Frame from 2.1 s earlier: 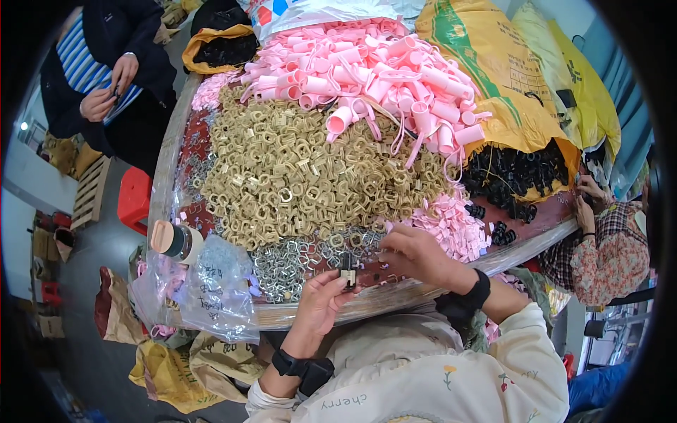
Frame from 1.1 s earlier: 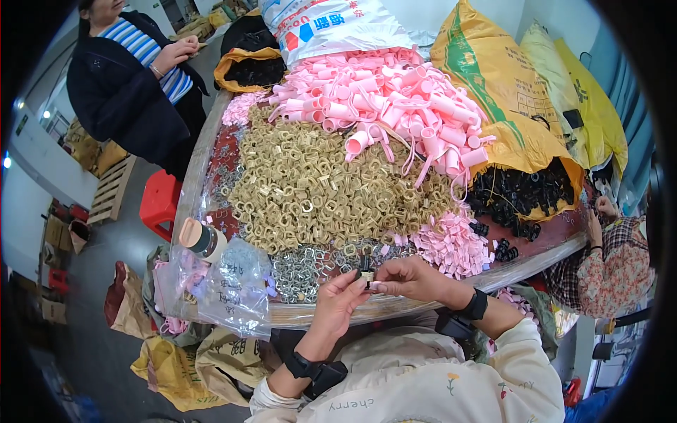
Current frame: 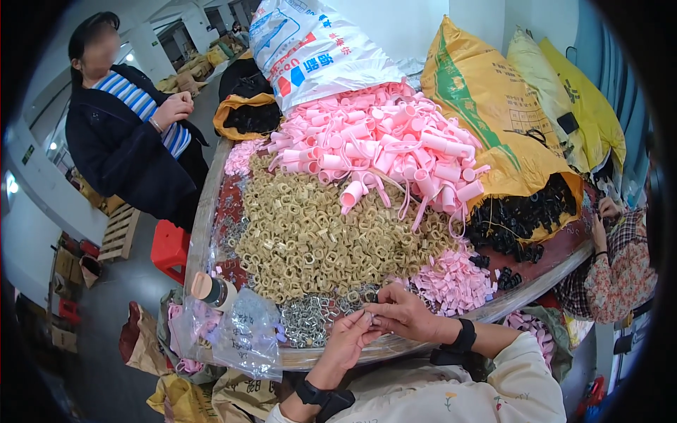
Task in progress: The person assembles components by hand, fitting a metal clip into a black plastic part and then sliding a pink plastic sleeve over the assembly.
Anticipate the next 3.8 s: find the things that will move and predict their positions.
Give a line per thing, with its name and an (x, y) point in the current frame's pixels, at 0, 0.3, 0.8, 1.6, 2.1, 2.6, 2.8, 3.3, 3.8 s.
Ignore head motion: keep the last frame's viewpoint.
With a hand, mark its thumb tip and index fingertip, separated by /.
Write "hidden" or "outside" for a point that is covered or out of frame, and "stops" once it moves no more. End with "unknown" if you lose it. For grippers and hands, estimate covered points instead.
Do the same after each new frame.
black plastic part with tan latch: (361, 305) (358, 302) (332, 294) (354, 325) hidden hidden hidden hidden hidden
small pink plastic button: (374, 318) (358, 309) (333, 300) hidden hidden hidden hidden hidden hidden
pink plastic sleeve with strap: (352, 194) (352, 195) (368, 235) (373, 325) (395, 330) (529, 328) (536, 346) hidden hidden
black plastic part: (479, 260) (479, 260) (479, 260) (479, 260) (479, 260) (479, 260) (479, 260) (482, 257) (374, 280)
left hand: (365, 313)/(375, 309) (353, 310)/(363, 308) (326, 300)/(332, 292) (354, 323)/(362, 313) (381, 322)/(382, 304) (452, 313)/(447, 289) (474, 285)/(477, 264) (475, 264)/(480, 251) (367, 284)/(368, 270)
right hand: (379, 322)/(369, 307) (364, 225)/(359, 203) (359, 250)/(360, 228) (378, 330)/(355, 314) (400, 351)/(370, 317) (519, 335)/(525, 319) (528, 350)/(538, 339) (538, 314)/(547, 301) (428, 306)/(425, 297)

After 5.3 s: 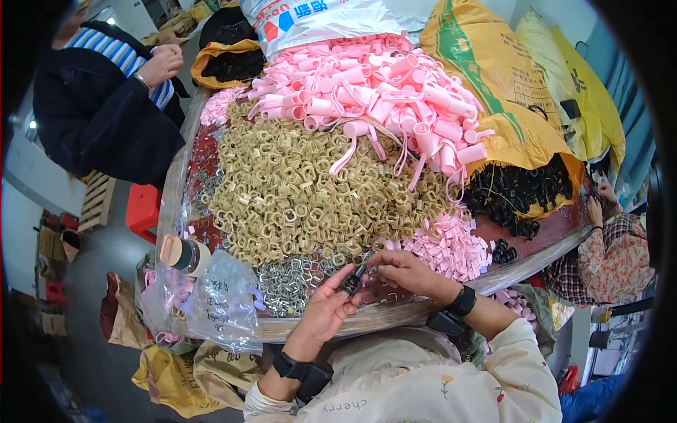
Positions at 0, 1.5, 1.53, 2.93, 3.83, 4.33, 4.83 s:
left hand: (348, 292)/(353, 267) (368, 280)/(367, 278) (369, 280)/(367, 279) (378, 280)/(373, 273) (371, 279)/(371, 282) (352, 290)/(360, 276) (347, 297)/(359, 288)
right hand: (380, 271)/(372, 267) (376, 282)/(362, 264) (377, 281)/(362, 264) (385, 271)/(380, 265) (381, 285)/(382, 280) (376, 292)/(379, 286) (369, 303)/(365, 298)

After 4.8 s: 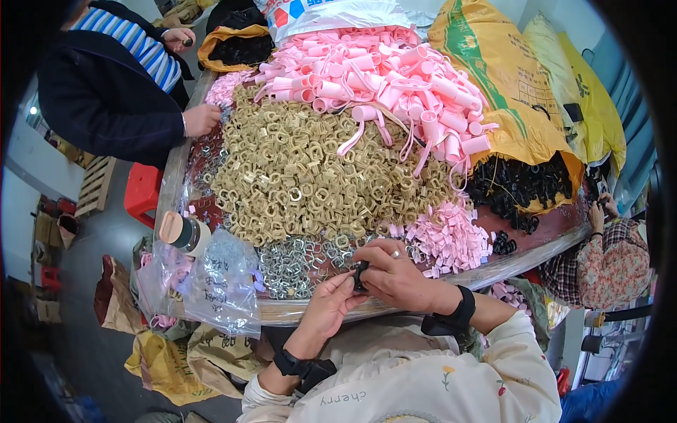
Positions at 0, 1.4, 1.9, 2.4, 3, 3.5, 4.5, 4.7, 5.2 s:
black plastic part: (361, 276) (304, 269) (313, 265) (321, 265) (330, 269) (315, 264) (323, 256) (327, 258) (335, 264)
left hand: (349, 279)/(361, 271) (296, 279)/(303, 269) (306, 277)/(314, 264) (313, 279)/(320, 266) (327, 285)/(333, 274) (313, 278)/(317, 267) (319, 271)/(325, 258) (322, 271)/(326, 258) (331, 277)/(339, 259)
right hand: (371, 286)/(368, 280) (328, 270)/(324, 264) (330, 265)/(334, 261) (336, 274)/(338, 270) (345, 287)/(346, 278) (332, 248)/(332, 242) (345, 260)/(338, 259) (343, 257)/(334, 255) (344, 256)/(338, 239)

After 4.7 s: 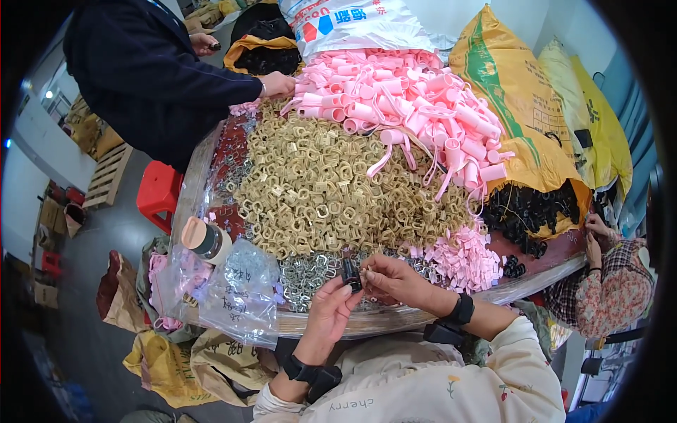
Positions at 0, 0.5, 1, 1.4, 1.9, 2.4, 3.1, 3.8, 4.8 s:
black plastic part: (350, 275) (358, 281) (361, 280) (365, 287) (366, 288) (375, 280) (389, 283) (387, 279) (388, 277)
tan plastic ring latch: (365, 274) (369, 275) (372, 282) (369, 294) (365, 293) (374, 285) (378, 285) (382, 284) (383, 280)
small pink plastic button: hidden hidden hidden hidden hidden (415, 252) (393, 285) (382, 287) (385, 282)
pink plastic sleeve with strap: hidden hidden hidden hidden hidden hidden hidden (475, 168) (420, 287)
left hand: (345, 287)/(349, 275) (354, 293)/(361, 277) (355, 292)/(362, 279) (356, 297)/(365, 286) (359, 294)/(365, 288) (367, 287)/(373, 280) (379, 288)/(388, 281) (381, 285)/(388, 284) (380, 277)/(384, 264)
right hand: (367, 274)/(357, 272) (368, 273)/(363, 257) (377, 277)/(374, 271) (374, 293)/(372, 285) (430, 264)/(428, 257) (423, 255)/(424, 257) (396, 291)/(397, 274) (464, 180)/(470, 164) (419, 269)/(402, 273)

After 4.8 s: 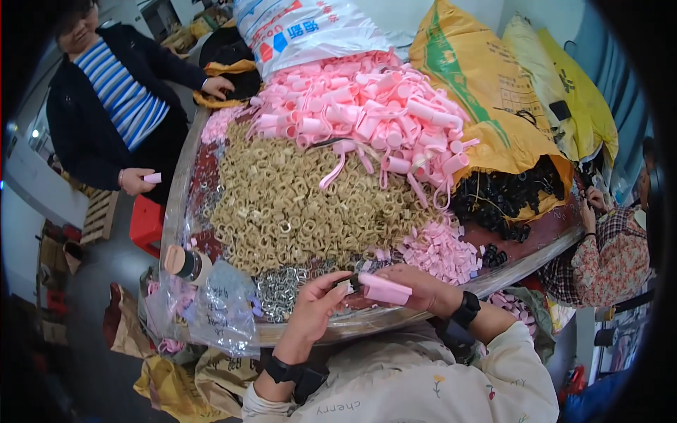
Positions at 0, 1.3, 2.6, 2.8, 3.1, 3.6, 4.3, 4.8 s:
black plastic part: hidden hidden (394, 268) (370, 299) (304, 301) (299, 308) (334, 307) (337, 312)
left hand: (341, 285)/(345, 273) (389, 308)/(385, 281) (388, 295)/(387, 266) (380, 303)/(379, 274) (300, 289)/(303, 275) (296, 309)/(301, 291) (325, 310)/(335, 298) (333, 313)/(344, 304)
right hand: (382, 274)/(367, 279) (397, 340)/(376, 310) (395, 278)/(393, 265) (380, 296)/(370, 305) (388, 297)/(386, 291) (364, 310)/(365, 303) (349, 316)/(353, 311) (348, 321)/(351, 316)

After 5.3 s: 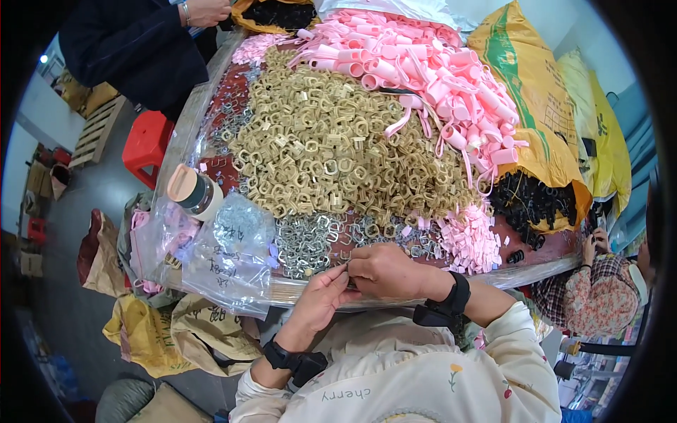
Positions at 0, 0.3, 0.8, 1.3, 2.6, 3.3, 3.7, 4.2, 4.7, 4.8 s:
black plastic part: (350, 279) (336, 261) (338, 260) (339, 258) (332, 256) (347, 266) (353, 269) (326, 261) (301, 249) (300, 246)
left hand: (344, 273)/(358, 267) (333, 267)/(347, 259) (333, 268)/(348, 261) (331, 268)/(344, 258) (320, 258)/(344, 250) (335, 270)/(349, 260) (344, 278)/(353, 266) (316, 274)/(324, 262) (291, 260)/(299, 252) (292, 257)/(299, 250)
right hand: (358, 282)/(363, 276) (348, 275)/(351, 269) (346, 273)/(350, 269) (349, 274)/(347, 269) (354, 278)/(352, 270) (367, 279)/(365, 272) (363, 282)/(366, 278) (347, 269)/(352, 266) (329, 241)/(336, 243) (330, 243)/(338, 247)

